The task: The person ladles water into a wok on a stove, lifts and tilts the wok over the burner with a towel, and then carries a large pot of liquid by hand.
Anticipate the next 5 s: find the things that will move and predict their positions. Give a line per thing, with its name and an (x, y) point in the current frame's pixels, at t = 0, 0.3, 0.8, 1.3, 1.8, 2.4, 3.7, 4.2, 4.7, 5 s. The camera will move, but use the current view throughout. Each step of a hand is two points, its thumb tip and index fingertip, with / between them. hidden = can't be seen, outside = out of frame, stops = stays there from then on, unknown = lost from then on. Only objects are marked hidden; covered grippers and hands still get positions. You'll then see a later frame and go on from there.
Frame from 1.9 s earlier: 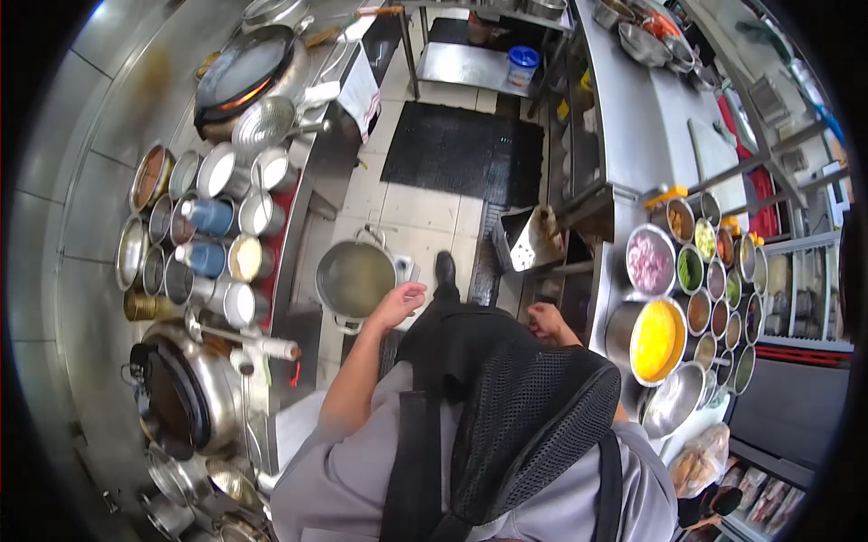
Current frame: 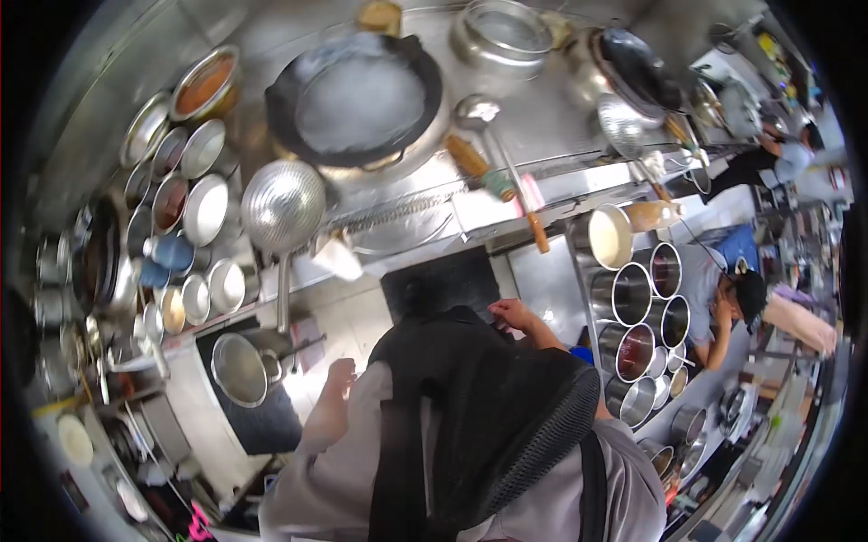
left hand: (354, 364)/(354, 366) (350, 300)/(349, 294) (402, 345)/(397, 339) (425, 392)/(416, 388) (403, 444)/(398, 440) (403, 450)/(400, 447) (423, 455)/(417, 453) stops
right hand: (495, 305)/(492, 307) (532, 285)/(529, 289) (518, 278)/(517, 276) (520, 291)/(518, 281) (494, 339)/(491, 331) (522, 366)/(521, 361) (536, 396)/(533, 392) (538, 397)/(534, 388) (536, 398)/(534, 389) (531, 396)/(529, 388)

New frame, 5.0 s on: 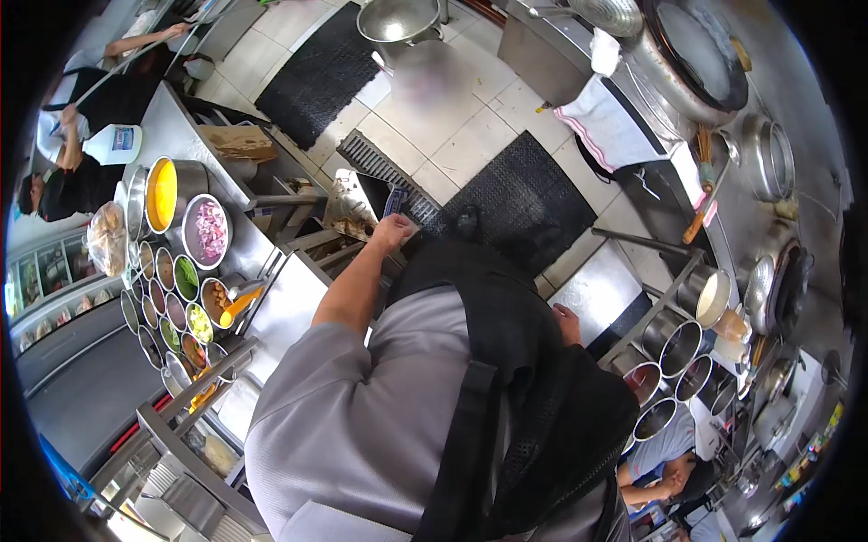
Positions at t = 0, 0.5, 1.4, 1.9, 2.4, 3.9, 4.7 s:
right hand: (553, 308)/(554, 303) (551, 296)/(552, 291) (555, 293)/(554, 288) (553, 299)/(553, 293) (553, 303)/(553, 301) (558, 307)/(557, 302) (552, 285)/(551, 281)

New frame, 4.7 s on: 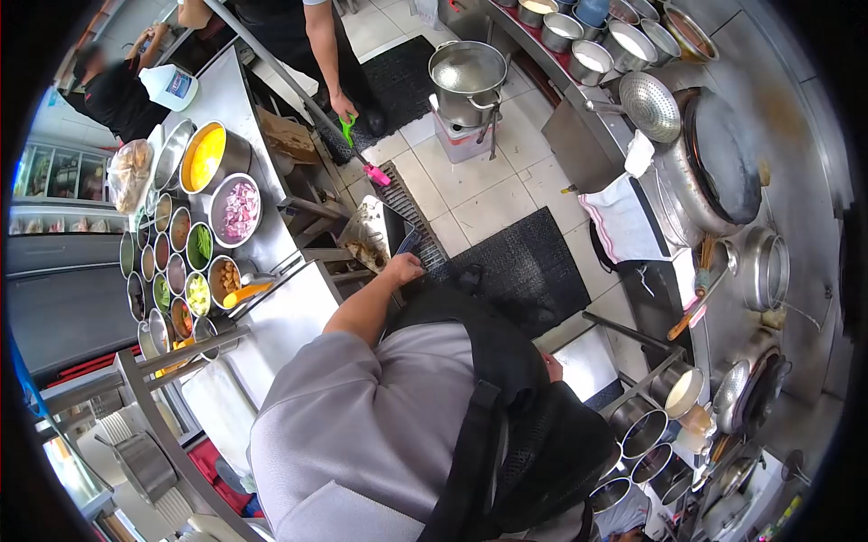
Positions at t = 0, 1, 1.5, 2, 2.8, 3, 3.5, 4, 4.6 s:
left hand: (422, 273)/(418, 265) (421, 272)/(420, 267) (426, 273)/(425, 265) (434, 281)/(432, 273) (439, 284)/(437, 276) (437, 284)/(435, 276) (434, 283)/(431, 275) stops
right hand: (540, 354)/(539, 351) (544, 362)/(542, 358) (540, 362)/(538, 359) (537, 375)/(536, 370) (540, 372)/(538, 367) (540, 371)/(538, 366) (538, 366)/(535, 362) (538, 360)/(535, 357) (532, 356)/(531, 352)

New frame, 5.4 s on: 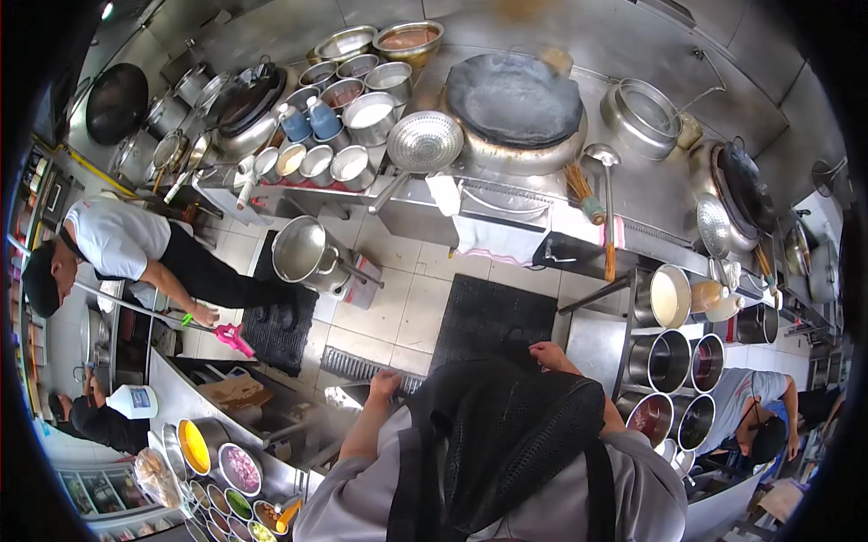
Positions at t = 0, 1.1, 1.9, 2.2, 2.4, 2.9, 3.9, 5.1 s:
folded white cloth: (443, 192) (443, 192) (443, 192) (443, 192) (443, 192) (443, 192) (433, 167) (487, 154)
left hand: (400, 375)/(397, 374) (456, 334)/(446, 332) (451, 277)/(444, 278) (438, 274)/(432, 273) (435, 266)/(429, 264) (427, 205)/(420, 201) (427, 155)/(440, 149) (468, 141)/(488, 141)
right hand: (530, 351)/(529, 348) (578, 325)/(575, 326) (575, 295)/(573, 294) (563, 285)/(562, 285) (563, 284)/(562, 286) (572, 281)/(566, 282) (609, 256)/(625, 247) (618, 231)/(624, 215)

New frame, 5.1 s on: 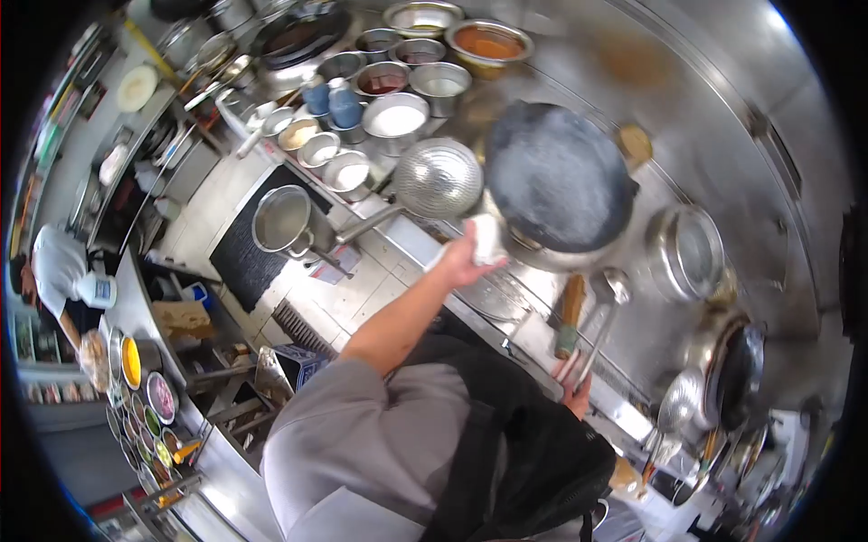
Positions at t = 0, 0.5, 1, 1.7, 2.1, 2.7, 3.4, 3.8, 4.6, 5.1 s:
large black wok: (559, 178) (559, 178) (556, 180) (557, 178) (556, 180) (556, 178) (555, 180) (540, 197) (363, 284) (240, 294)
steel ladle with wooden handle: (597, 339) (593, 327) (587, 328) (591, 332) (648, 271) (620, 164) (617, 161) (614, 166) (396, 219) (221, 230)
folded white cloth: (484, 240) (518, 235) (515, 238) (514, 236) (513, 239) (514, 238) (514, 248) (497, 294) (366, 411) (273, 389)
left hand: (468, 221)/(493, 227) (523, 227)/(519, 231) (524, 235)/(524, 232) (532, 225)/(530, 227) (526, 234)/(524, 230) (528, 230)/(529, 230) (525, 242)/(526, 237) (510, 284)/(512, 278) (367, 406)/(367, 398) (269, 384)/(264, 377)
right hand: (570, 384)/(588, 370) (559, 373)/(583, 363) (555, 366)/(581, 351) (557, 369)/(580, 362) (603, 320)/(629, 312) (608, 205)/(627, 190) (624, 197)/(630, 181) (634, 217)/(629, 213) (416, 339)/(413, 298) (219, 289)/(224, 277)

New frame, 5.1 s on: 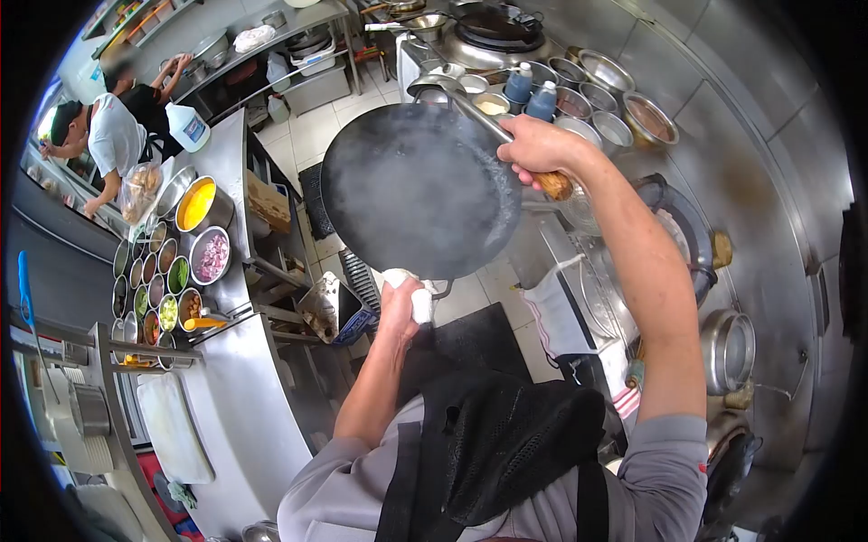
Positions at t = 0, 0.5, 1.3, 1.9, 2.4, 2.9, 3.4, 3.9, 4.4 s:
large black wok: (420, 191) (350, 148) (349, 135) (339, 134) (333, 132) (333, 132) (334, 151) (337, 233) (357, 286)
steel ladle with wooden handle: (486, 122) (391, 91) (376, 88) (371, 87) (367, 86) (367, 86) (364, 101) (365, 184) (388, 245)
folded white cloth: (412, 293) (357, 237) (355, 215) (352, 211) (349, 207) (349, 205) (342, 233) (341, 321) (360, 365)
left hand: (420, 284)/(416, 275) (362, 228)/(357, 219) (357, 207)/(349, 200) (353, 202)/(343, 197) (351, 198)/(341, 193) (350, 197)/(340, 191) (347, 226)/(341, 220) (342, 315)/(339, 309) (363, 357)/(358, 353)
right hand: (505, 156)/(505, 152) (404, 111)/(406, 102) (387, 101)/(388, 102) (380, 99)/(382, 95) (378, 98)/(380, 97) (376, 96)/(378, 98) (373, 113)/(375, 108) (381, 208)/(381, 203) (402, 270)/(402, 262)

